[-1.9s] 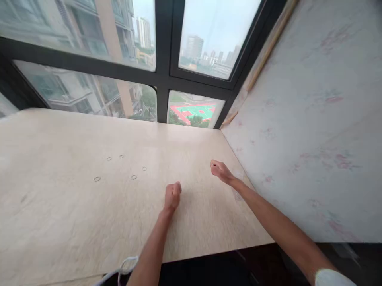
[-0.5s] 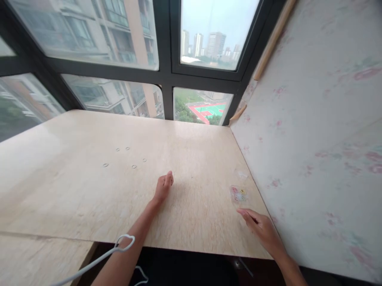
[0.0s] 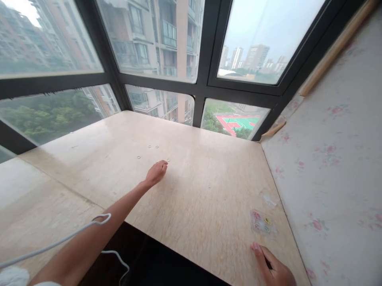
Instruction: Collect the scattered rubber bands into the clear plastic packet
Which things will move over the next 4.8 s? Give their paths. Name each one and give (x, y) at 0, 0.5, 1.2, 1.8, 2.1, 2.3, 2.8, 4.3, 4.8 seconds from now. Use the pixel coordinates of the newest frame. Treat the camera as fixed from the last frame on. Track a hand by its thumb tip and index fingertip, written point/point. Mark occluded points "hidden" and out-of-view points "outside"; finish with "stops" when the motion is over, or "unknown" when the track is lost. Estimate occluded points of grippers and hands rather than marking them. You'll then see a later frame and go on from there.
small rubber band: (160, 165) (159, 166) (189, 172) hidden hidden hidden hidden hidden hidden
left hand: (164, 165)/(167, 165) (157, 166)/(158, 168) (187, 174)/(188, 176) (273, 219)/(278, 223) (273, 222)/(276, 229) stops

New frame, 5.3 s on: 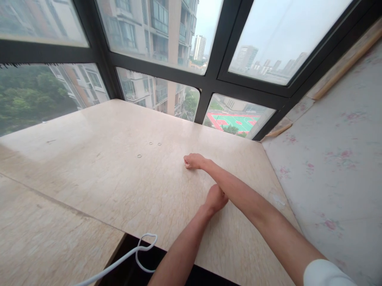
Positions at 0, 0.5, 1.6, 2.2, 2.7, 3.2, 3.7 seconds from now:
small rubber band: (185, 164) (204, 162) (305, 234) (303, 243) (308, 242) (298, 234) hidden
left hand: (231, 191)/(233, 193) (241, 188)/(242, 191) (250, 203)/(245, 208) stops
right hand: (188, 166)/(187, 165) (205, 154)/(206, 153) (312, 234)/(311, 237) (315, 240)/(314, 243) (314, 240)/(312, 243) (307, 236)/(302, 238) (307, 238)/(300, 228)

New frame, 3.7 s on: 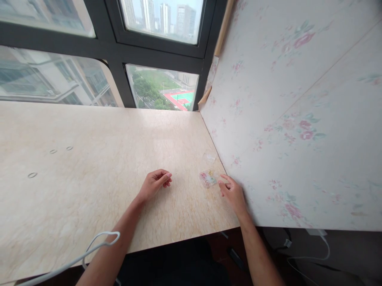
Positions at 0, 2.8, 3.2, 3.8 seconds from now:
dark rubber band: (33, 175) (52, 179) (99, 160) (196, 166)
left hand: (171, 175)/(170, 180) (44, 182)/(45, 183) (94, 164)/(91, 164) (195, 166)/(196, 165)

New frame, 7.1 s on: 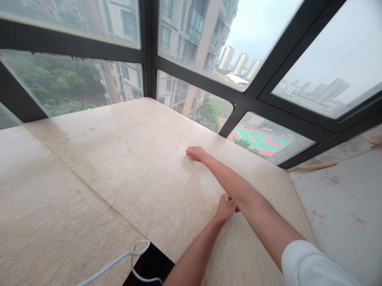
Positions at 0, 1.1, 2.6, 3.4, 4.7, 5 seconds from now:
small rubber band: (186, 153) (292, 224) outside hidden hidden hidden
small rubber band: (177, 149) (177, 149) (177, 149) hidden (203, 165) (242, 185)
left hand: (239, 200)/(239, 207) (245, 201)/(244, 197) (248, 203)/(247, 198) (183, 157)/(183, 154) (211, 166)/(208, 166) (255, 191)/(251, 187)
right hand: (188, 155)/(188, 156) (294, 221)/(289, 220) outside outside outside outside

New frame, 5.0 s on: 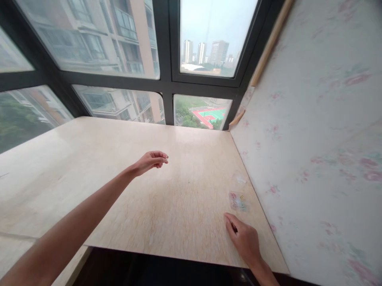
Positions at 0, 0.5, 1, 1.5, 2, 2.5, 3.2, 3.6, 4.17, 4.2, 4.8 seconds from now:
small rubber band: (167, 160) (240, 195) (247, 201) hidden hidden hidden hidden hidden hidden hidden hidden
clear plastic lid: (240, 180) (240, 180) (240, 180) (240, 180) (238, 176) (237, 170) (235, 190) (241, 199) (244, 200) (244, 200) (241, 198)
left hand: (166, 161)/(167, 159) (239, 196)/(243, 198) (247, 202)/(253, 198) (216, 188)/(218, 188) (208, 189)/(211, 190) (208, 192)/(211, 192) (227, 202)/(219, 176) (240, 207)/(235, 182) (248, 209)/(245, 184) (248, 209)/(245, 184) (244, 206)/(240, 184)
right hand: (229, 219)/(224, 215) (233, 218)/(226, 214) (235, 218)/(228, 212) (242, 212)/(236, 208) (235, 180)/(238, 166) (241, 167)/(237, 162) (249, 179)/(225, 182) (257, 192)/(238, 188) (254, 207)/(253, 191) (253, 207)/(252, 191) (248, 205)/(247, 191)

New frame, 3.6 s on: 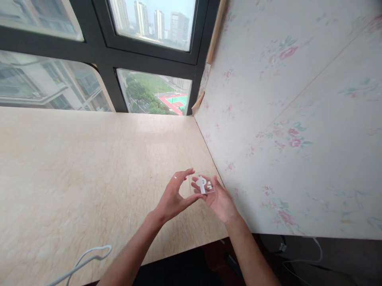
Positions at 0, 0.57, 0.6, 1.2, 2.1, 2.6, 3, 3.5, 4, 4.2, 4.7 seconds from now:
left hand: (200, 196)/(194, 170) (210, 192)/(206, 169) (210, 192)/(206, 169) (207, 190)/(202, 169) (202, 192)/(198, 172) (202, 193)/(199, 173) stops
right hand: (216, 176)/(199, 175) (215, 189)/(213, 174) (214, 189)/(213, 174) (210, 188)/(209, 174) (211, 188)/(212, 174) (211, 189)/(211, 176) (211, 190)/(211, 177) (212, 191)/(209, 181) stops

